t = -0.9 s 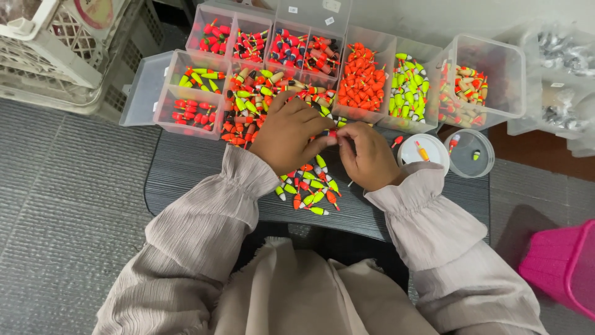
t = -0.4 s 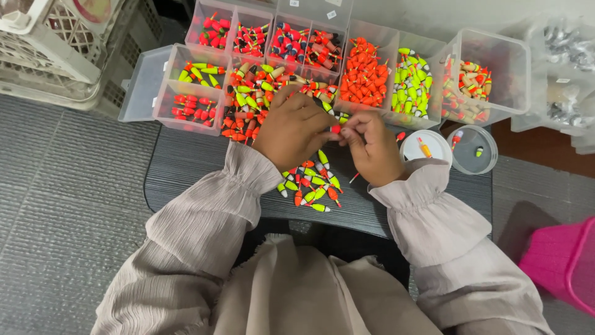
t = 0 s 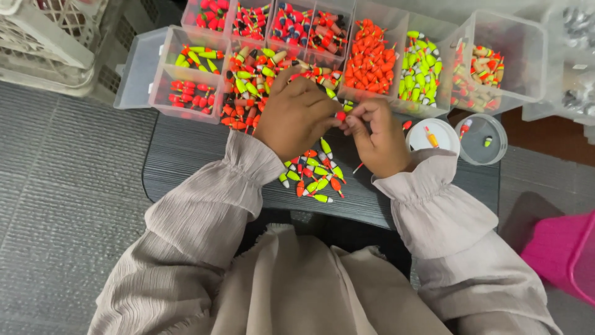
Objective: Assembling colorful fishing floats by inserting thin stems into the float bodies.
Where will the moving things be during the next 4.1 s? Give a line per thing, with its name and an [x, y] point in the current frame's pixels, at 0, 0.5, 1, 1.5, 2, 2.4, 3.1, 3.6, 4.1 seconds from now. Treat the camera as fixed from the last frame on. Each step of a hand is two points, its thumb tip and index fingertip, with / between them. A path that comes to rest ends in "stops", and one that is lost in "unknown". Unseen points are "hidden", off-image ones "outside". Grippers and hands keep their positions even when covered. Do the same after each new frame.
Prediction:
orange-banded fishing float: hidden hidden hidden hidden [332, 113] [339, 111] stops
left hand: [346, 121]/[339, 106] [341, 117]/[341, 110] [338, 111]/[337, 108] [295, 71]/[296, 55] [335, 113]/[327, 103] [339, 109]/[330, 102] [335, 105]/[336, 99] [340, 108]/[340, 101] [340, 111]/[340, 100]
right hand: [350, 117]/[355, 115] [352, 119]/[356, 118] [353, 114]/[358, 110] [316, 82]/[320, 73] [333, 124]/[338, 110] [345, 118]/[345, 111] [351, 115]/[347, 122] stops

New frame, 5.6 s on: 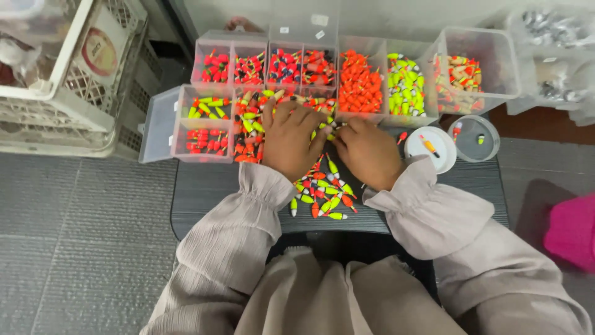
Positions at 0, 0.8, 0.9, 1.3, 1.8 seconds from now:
right hand: [335, 142]/[342, 135] [490, 195]/[508, 196] [487, 190]/[506, 194] [491, 192]/[499, 195] [487, 187]/[500, 195]

